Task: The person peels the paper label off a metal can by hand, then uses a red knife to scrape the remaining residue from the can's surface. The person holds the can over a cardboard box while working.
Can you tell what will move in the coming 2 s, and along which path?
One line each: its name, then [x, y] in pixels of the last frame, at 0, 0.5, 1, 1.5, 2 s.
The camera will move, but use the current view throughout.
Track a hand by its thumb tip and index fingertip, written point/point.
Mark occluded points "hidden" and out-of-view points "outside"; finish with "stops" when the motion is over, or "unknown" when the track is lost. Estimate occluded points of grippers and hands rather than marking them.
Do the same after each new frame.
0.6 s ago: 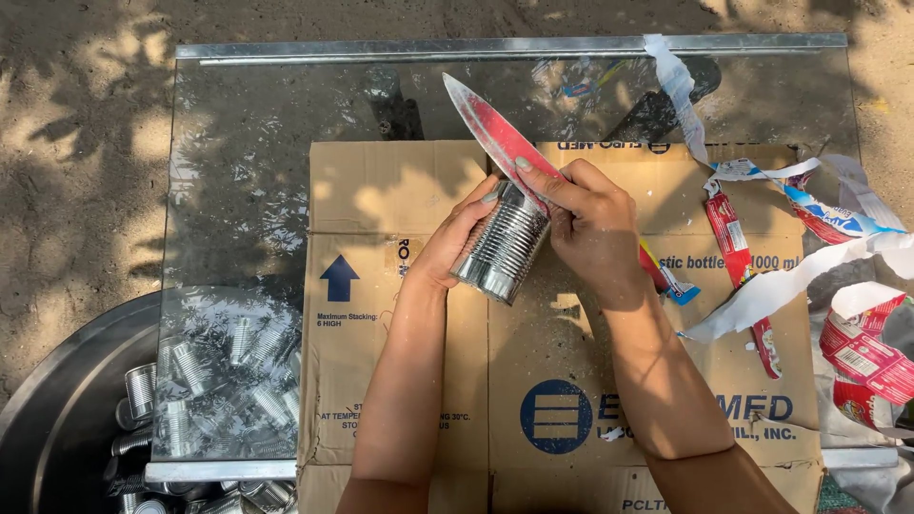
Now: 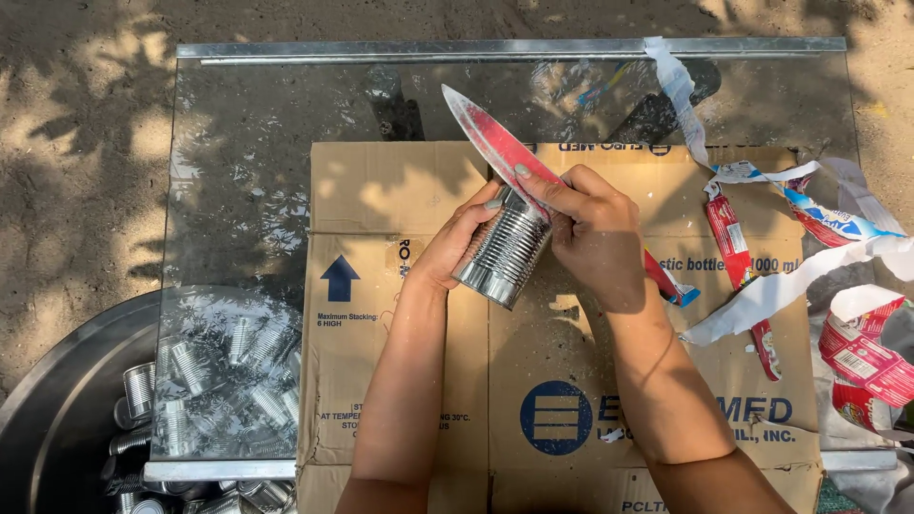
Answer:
ribbed silver metal can: [504, 248] [505, 249] [510, 251] [511, 244] [508, 228]
red kitchen knife: [516, 161] [515, 156] [520, 157] [518, 149] [574, 142]
left hand: [493, 212]/[505, 180] [488, 213]/[498, 179] [496, 215]/[508, 180] [495, 212]/[508, 180] [476, 189]/[494, 167]
right hand: [557, 201]/[519, 178] [558, 201]/[522, 173] [566, 197]/[524, 172] [564, 192]/[525, 166] [585, 175]/[591, 141]

